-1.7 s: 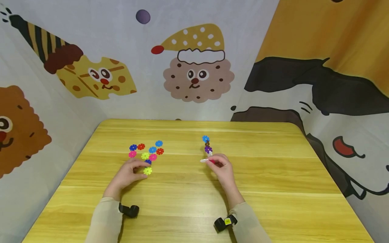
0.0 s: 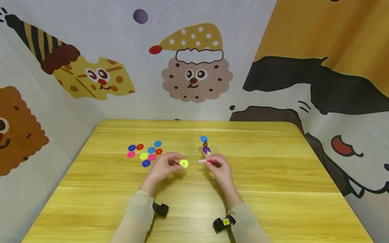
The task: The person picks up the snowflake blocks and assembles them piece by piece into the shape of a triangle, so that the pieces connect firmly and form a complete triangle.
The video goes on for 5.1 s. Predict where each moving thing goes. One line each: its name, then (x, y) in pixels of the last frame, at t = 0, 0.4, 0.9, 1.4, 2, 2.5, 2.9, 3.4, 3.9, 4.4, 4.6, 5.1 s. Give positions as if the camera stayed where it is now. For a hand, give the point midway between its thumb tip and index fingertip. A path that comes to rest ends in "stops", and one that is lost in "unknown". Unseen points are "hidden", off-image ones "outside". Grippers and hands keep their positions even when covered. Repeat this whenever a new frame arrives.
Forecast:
multicolored snowflake block assembly: (207, 151) (206, 151) (204, 151) (206, 150) (204, 145) (205, 144) (211, 144) stops
yellow snowflake block: (184, 163) (194, 162) (195, 163) (196, 162) (195, 157) (197, 157) (200, 157) stops
left hand: (184, 164) (195, 163) (196, 163) (197, 161) (194, 158) (194, 156) (198, 156) (198, 157) (167, 152) (137, 150) (133, 151) (131, 154)

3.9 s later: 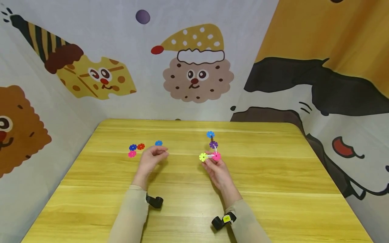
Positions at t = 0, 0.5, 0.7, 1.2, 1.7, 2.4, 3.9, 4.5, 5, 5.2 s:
pink snowflake block: (132, 154) (132, 154) (132, 154) (132, 154) (132, 154) (133, 157) (190, 158) (197, 157) stops
left hand: (168, 152) (138, 149) (134, 150) (132, 154) (133, 154) (134, 157) (189, 158) (197, 158) stops

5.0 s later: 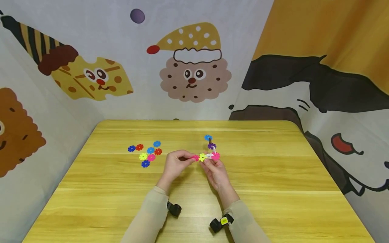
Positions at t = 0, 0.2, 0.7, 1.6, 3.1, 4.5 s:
yellow snowflake block: (143, 157) (143, 157) (143, 157) (143, 157) (143, 157) (161, 154)
left hand: (196, 158) (196, 159) (196, 156) (189, 156) (143, 157) (160, 154)

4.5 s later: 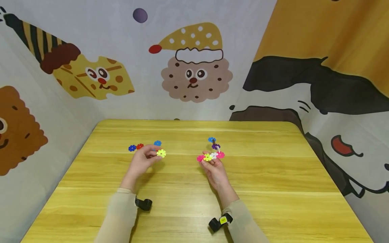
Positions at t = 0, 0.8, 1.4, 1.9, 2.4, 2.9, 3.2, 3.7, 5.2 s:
yellow snowflake block: (162, 153) (193, 159) (195, 160) stops
left hand: (161, 154) (193, 161) (197, 162) (194, 161) (194, 159) (195, 160) (192, 160) (163, 156) (147, 166)

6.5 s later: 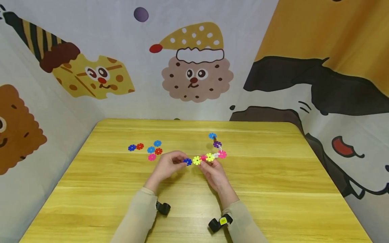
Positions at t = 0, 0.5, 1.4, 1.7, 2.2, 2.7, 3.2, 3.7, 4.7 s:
multicolored snowflake block assembly: (218, 144) (218, 145) (218, 144) (215, 143) (208, 150) (207, 154) (208, 165) stops
yellow snowflake block: (210, 157) (211, 157) (211, 156) (207, 155) (198, 161) (195, 166) (194, 175) (194, 176) (195, 173)
pink snowflake block: (203, 158) (204, 158) (205, 157) (201, 157) (191, 162) (189, 166) (188, 174) (187, 175) (189, 172)
yellow snowflake block: (197, 160) (198, 160) (198, 160) (194, 159) (184, 163) (182, 166) (182, 172) (181, 174) (183, 171)
dark blue snowflake block: (188, 161) (191, 160) (192, 161) (188, 160) (178, 164) (175, 166) (175, 170) stops
left hand: (188, 162) (191, 162) (192, 164) (189, 162) (178, 166) (175, 168) (176, 170) (177, 171) (155, 155)
right hand: (202, 161) (203, 160) (203, 160) (203, 161) (214, 147) (212, 142) (210, 146) stops

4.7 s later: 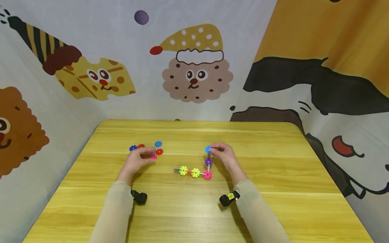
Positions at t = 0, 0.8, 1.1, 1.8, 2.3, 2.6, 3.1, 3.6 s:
pink snowflake block: (153, 157) (152, 159) (155, 157) (194, 149) (201, 149) stops
left hand: (156, 156) (153, 160) (157, 158) (194, 150) (202, 150) stops

